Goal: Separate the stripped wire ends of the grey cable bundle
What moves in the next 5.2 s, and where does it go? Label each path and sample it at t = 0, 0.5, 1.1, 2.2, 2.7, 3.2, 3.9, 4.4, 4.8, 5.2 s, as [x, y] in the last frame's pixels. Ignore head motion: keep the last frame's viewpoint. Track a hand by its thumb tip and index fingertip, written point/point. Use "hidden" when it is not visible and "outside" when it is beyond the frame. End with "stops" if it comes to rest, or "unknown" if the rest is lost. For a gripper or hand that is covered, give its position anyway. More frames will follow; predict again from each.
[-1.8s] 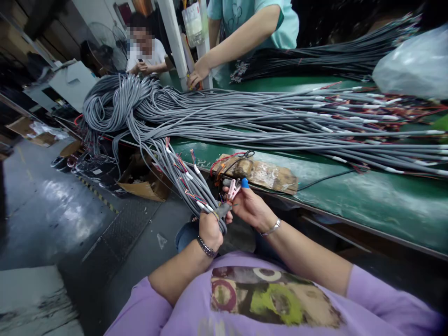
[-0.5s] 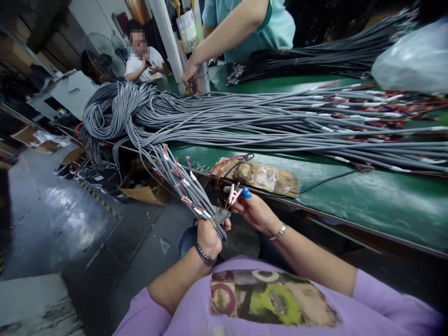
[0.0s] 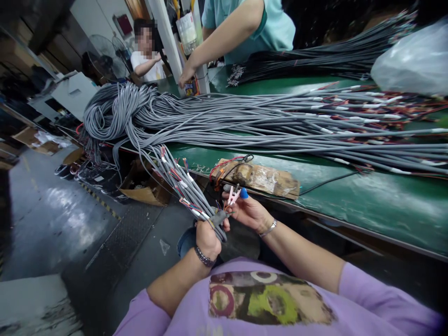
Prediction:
left hand: [222, 209]/[223, 217] [225, 209]/[226, 217] [221, 213]/[221, 222] [231, 222]/[232, 231] [226, 212]/[227, 222] [231, 210]/[231, 221] [225, 213]/[228, 226] [227, 219]/[228, 230] [226, 219]/[228, 231] [223, 215]/[224, 224]
right hand: [239, 190]/[229, 192] [236, 190]/[228, 192] [245, 198]/[238, 203] [231, 218]/[233, 218] [241, 186]/[232, 195] [241, 185]/[227, 195] [234, 220]/[235, 219] [233, 210]/[234, 212] [224, 215]/[229, 221] [227, 215]/[229, 217]

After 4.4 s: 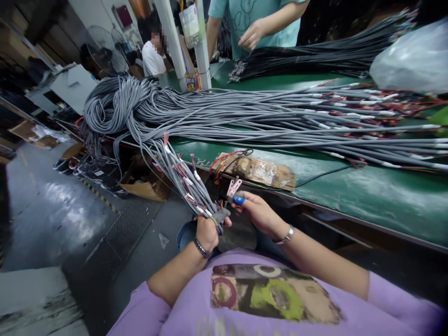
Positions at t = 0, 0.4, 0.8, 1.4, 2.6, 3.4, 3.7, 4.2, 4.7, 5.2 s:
left hand: [227, 209]/[227, 219] [226, 209]/[227, 219] [223, 204]/[223, 213] [221, 203]/[222, 208] [228, 201]/[229, 209] [228, 201]/[228, 211] [227, 201]/[226, 211] [227, 199]/[228, 207] stops
right hand: [233, 200]/[233, 203] [224, 204]/[228, 210] [226, 204]/[229, 207] [240, 183]/[232, 192] [239, 176]/[232, 184] [243, 175]/[232, 186] [238, 181]/[232, 188] [241, 178]/[230, 186] [242, 177]/[231, 186] [243, 180]/[235, 190]

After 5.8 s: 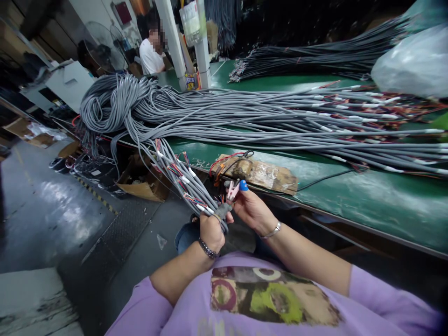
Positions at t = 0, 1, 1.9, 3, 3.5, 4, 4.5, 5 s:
grey cable bundle: [188, 185] [182, 183] [184, 186] [185, 189] [180, 187] [186, 185] [183, 188] [183, 193]
left hand: [226, 203]/[228, 214] [222, 199]/[220, 204] [223, 203]/[221, 212] [224, 212]/[224, 213] [226, 214]/[224, 210] [229, 209]/[227, 206] [219, 209]/[224, 210] [227, 217]/[227, 215]
right hand: [240, 181]/[231, 187] [237, 185]/[238, 196] [243, 180]/[233, 188] [228, 207]/[231, 212] [239, 182]/[231, 191] [241, 179]/[228, 189] [243, 186]/[235, 196] [231, 215]/[231, 214]

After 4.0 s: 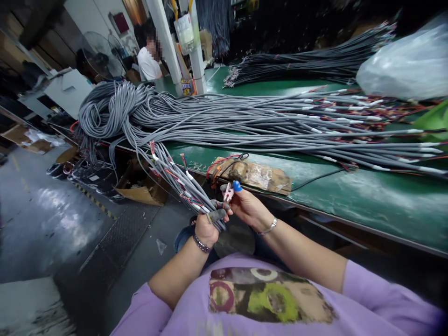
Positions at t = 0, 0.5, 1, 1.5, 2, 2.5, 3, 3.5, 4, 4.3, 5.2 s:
grey cable bundle: [183, 188] [180, 191] [181, 196] [185, 198] [172, 192] [187, 193] [190, 194] [184, 193] stops
left hand: [225, 211]/[224, 208] [216, 211]/[221, 212] [224, 219]/[224, 217] [235, 233]/[229, 219] [208, 209]/[213, 216] [226, 214]/[226, 221] [230, 219]/[228, 224] [221, 214]/[218, 219] [228, 219]/[225, 223] [223, 213]/[221, 220] [222, 213]/[221, 221]
right hand: [236, 181]/[224, 191] [239, 188]/[232, 198] [227, 217]/[228, 215] [218, 224]/[218, 216] [234, 214]/[236, 208] [229, 216]/[231, 218] [223, 208]/[231, 217] [223, 211]/[222, 213] [221, 214]/[227, 216] [223, 212]/[230, 215] [227, 215]/[233, 221]

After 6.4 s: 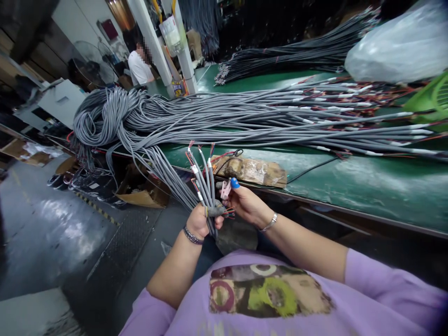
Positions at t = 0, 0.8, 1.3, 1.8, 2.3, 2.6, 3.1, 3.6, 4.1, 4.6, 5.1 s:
left hand: [222, 207]/[220, 208] [225, 212]/[221, 216] [224, 207]/[222, 212] [224, 205]/[223, 212] [223, 207]/[222, 216] [222, 210]/[221, 217] [220, 206]/[219, 214] [223, 204]/[221, 213] [219, 207]/[220, 217] [219, 201]/[220, 211] [220, 208]/[220, 216]
right hand: [230, 179]/[222, 187] [230, 181]/[224, 188] [232, 181]/[225, 193] [232, 180]/[222, 189] [231, 182]/[226, 189] [237, 180]/[229, 192] [234, 183]/[227, 193] [230, 179]/[223, 186] [231, 181]/[223, 189] [232, 180]/[223, 189] [231, 185]/[224, 198]

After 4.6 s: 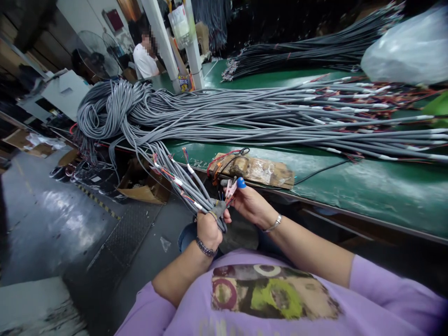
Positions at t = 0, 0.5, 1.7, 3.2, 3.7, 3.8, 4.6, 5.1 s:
left hand: [224, 200]/[224, 210] [224, 207]/[224, 215] [230, 211]/[228, 218] [219, 204]/[217, 211] [223, 201]/[223, 208] [224, 201]/[223, 208] [229, 210]/[228, 221] [224, 208]/[223, 214]
right hand: [239, 178]/[228, 188] [237, 184]/[228, 197] [231, 212]/[236, 214] [239, 183]/[232, 192] [236, 177]/[227, 187] [236, 176]/[228, 187] [226, 208]/[230, 209] [237, 185]/[233, 193]

